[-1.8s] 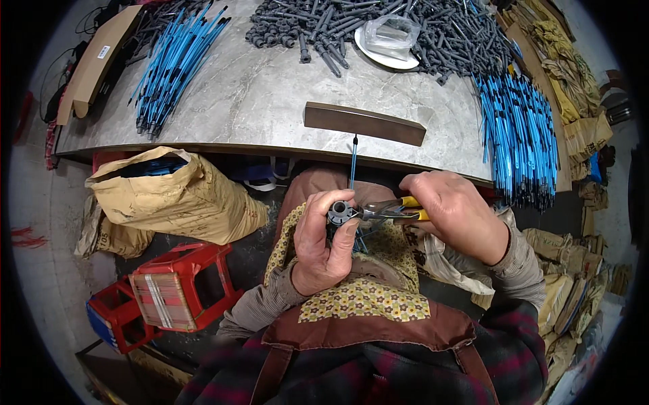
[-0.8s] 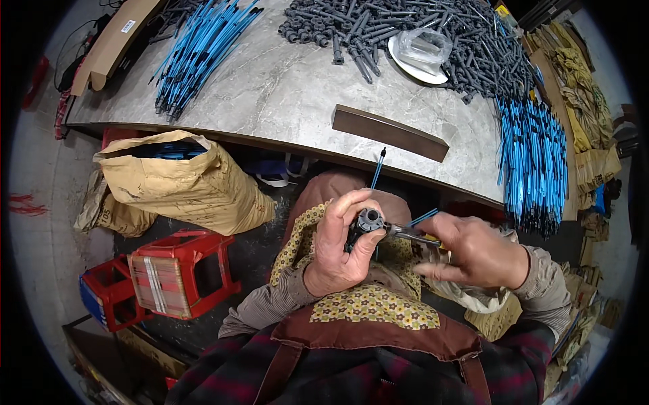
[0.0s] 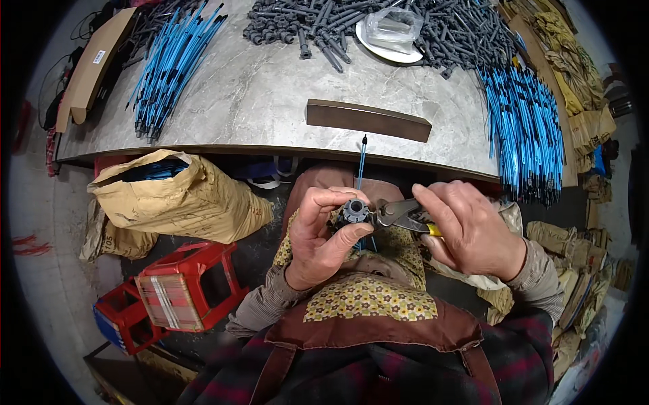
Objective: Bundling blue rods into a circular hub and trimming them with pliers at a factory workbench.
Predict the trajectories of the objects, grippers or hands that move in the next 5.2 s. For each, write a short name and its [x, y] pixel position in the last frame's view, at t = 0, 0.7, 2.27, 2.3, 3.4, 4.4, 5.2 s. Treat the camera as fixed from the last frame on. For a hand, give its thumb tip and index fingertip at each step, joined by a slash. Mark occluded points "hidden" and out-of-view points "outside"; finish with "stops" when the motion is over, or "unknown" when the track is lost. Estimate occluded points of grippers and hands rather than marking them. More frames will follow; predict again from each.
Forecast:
yellow-handled pliers: [416, 218] [383, 235] [417, 226] [416, 227] [407, 206] [397, 222] [392, 222]
left hand: [370, 232]/[353, 198] [361, 221]/[343, 195] [366, 241]/[354, 210] [367, 243]/[356, 212] [352, 225]/[337, 195] [348, 226]/[330, 195] [345, 223]/[327, 194]
right hand: [424, 223]/[426, 202] [363, 267]/[369, 241] [429, 212]/[421, 191] [427, 215]/[420, 193] [411, 222]/[416, 186] [403, 235]/[413, 205] [415, 226]/[405, 196]

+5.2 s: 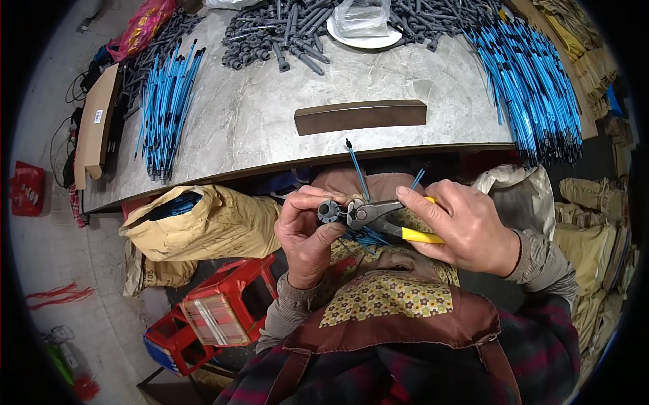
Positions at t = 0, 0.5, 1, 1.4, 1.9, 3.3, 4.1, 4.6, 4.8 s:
yellow-handled pliers: [398, 218] [408, 231] [416, 230] [419, 231] [402, 227] [418, 222] [426, 216] [416, 218] [398, 218]
blue rod bundle with gray hub: [350, 226] [361, 230] [363, 229] [365, 229] [352, 228] [362, 232] [361, 231] [360, 231] [350, 228]
left hand: [348, 228]/[325, 203] [362, 231]/[343, 208] unknown
right hand: [425, 217]/[404, 189] [425, 247]/[400, 218] [432, 248]/[412, 225] [422, 246]/[424, 227] [415, 248]/[406, 231] [432, 251]/[428, 233] [438, 242]/[448, 225] [426, 241]/[432, 220] [400, 239]/[400, 222]

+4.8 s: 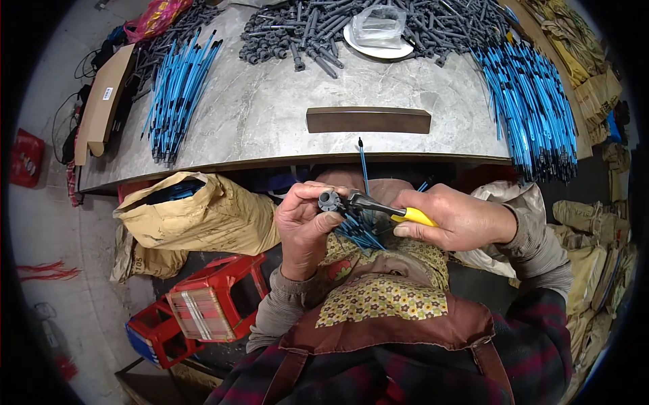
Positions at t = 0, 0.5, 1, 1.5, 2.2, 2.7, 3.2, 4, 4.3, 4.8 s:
yellow-handled pliers: [400, 213] [389, 214] [385, 220] [377, 220] [417, 61] [426, 76] stops
blue rod bundle with gray hub: [351, 223] [348, 221] [347, 222] [348, 221] [358, 194] [356, 201] [362, 211] [346, 225] [319, 220] [311, 224]
left hand: [343, 221]/[325, 193] [335, 219]/[319, 192] [333, 218]/[321, 194] [334, 212]/[319, 192] [349, 201]/[337, 171] [341, 199]/[334, 186] [333, 211]/[326, 200] [359, 232]/[330, 204] [321, 221]/[302, 197] [280, 217]/[287, 195]
right hand: [400, 234]/[400, 219] [389, 233]/[389, 224] [384, 237]/[384, 230] [377, 234]/[380, 228] [410, 70]/[428, 63] [353, 161]/[343, 159] [359, 190]/[347, 177] [320, 210]/[310, 183] [371, 190]/[379, 142] [364, 193]/[360, 189]

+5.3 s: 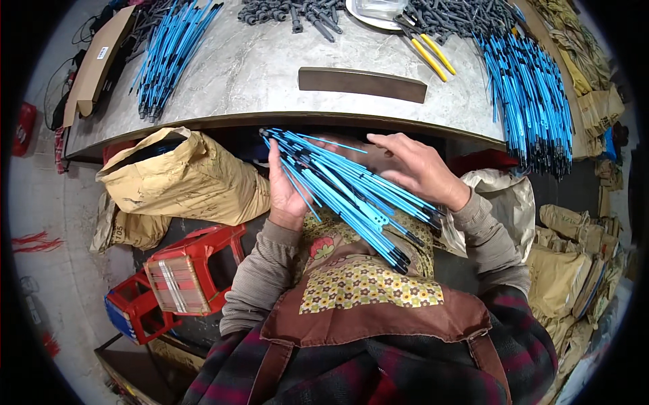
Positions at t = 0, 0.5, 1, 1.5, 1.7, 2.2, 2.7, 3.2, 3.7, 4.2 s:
blue rod bundle with gray hub: [343, 192] [396, 215] [384, 225] [365, 220] [354, 228] [357, 227] [359, 230] [364, 227] [364, 226] [368, 216]
left hand: [272, 141]/[308, 139] [348, 152]/[367, 162] [356, 188]/[366, 205] [358, 231]/[361, 193] [351, 235]/[354, 200] [354, 231]/[353, 205] [356, 231]/[353, 205] [365, 240]/[360, 207] [365, 237]/[358, 204] [365, 222]/[361, 191]
right hand: [384, 177]/[370, 151] [395, 197]/[392, 166] [384, 222]/[380, 181] [369, 226]/[371, 168] [372, 227]/[361, 180] [395, 210]/[364, 178] [372, 188]/[357, 178] [371, 179]/[371, 173] [377, 221]/[376, 215] [378, 203]/[381, 200]

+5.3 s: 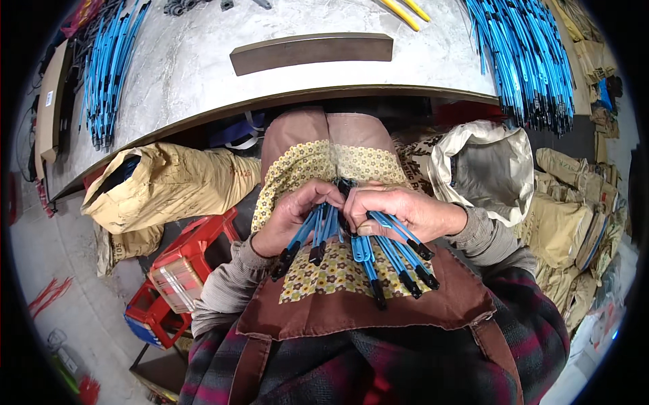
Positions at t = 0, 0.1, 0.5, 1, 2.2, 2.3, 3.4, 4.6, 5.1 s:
blue rod bundle with gray hub: [347, 228] [347, 227] [348, 219] [356, 221] [342, 212] [342, 212] [349, 231] [359, 194] [356, 218]
left hand: [334, 230]/[340, 198] [332, 223]/[338, 193] [335, 221]/[345, 207] [350, 230]/[352, 212] [335, 220]/[336, 193] [335, 220]/[335, 193] [329, 241]/[344, 228] [335, 195]/[347, 164] [347, 222]/[349, 211]
right hand: [361, 231]/[369, 227] [362, 231]/[369, 228] [367, 226]/[372, 222] [371, 205]/[372, 205] [356, 198]/[359, 197] [356, 197]/[358, 196] [359, 225]/[359, 224] [373, 181]/[376, 184] [367, 198]/[370, 199]

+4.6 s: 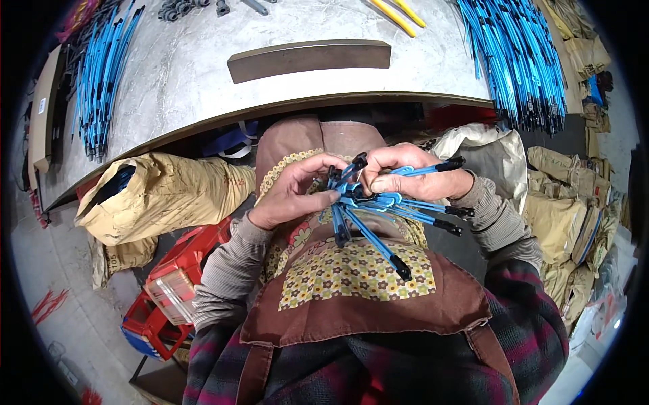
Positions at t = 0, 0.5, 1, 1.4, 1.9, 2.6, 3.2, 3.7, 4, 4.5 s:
blue rod bundle with gray hub: [360, 200] [357, 224] [356, 240] [356, 217] [339, 217] [327, 205] [327, 227] [334, 231] [326, 210] [304, 195]
left hand: [336, 202]/[346, 171] [348, 229]/[350, 217] [339, 248]/[343, 241] [349, 225]/[351, 213] [331, 221]/[329, 207] [302, 218]/[305, 202] [318, 232]/[318, 221] [330, 236]/[332, 225] [317, 216]/[318, 202] [287, 195]/[288, 180]
right hand: [374, 187]/[376, 189] [368, 204]/[371, 205] [374, 234]/[374, 235] [366, 187]/[370, 188] [342, 195]/[343, 194] [335, 180]/[315, 158] [328, 207]/[323, 201] [334, 216]/[331, 210] [327, 195]/[319, 184] [313, 160]/[291, 154]

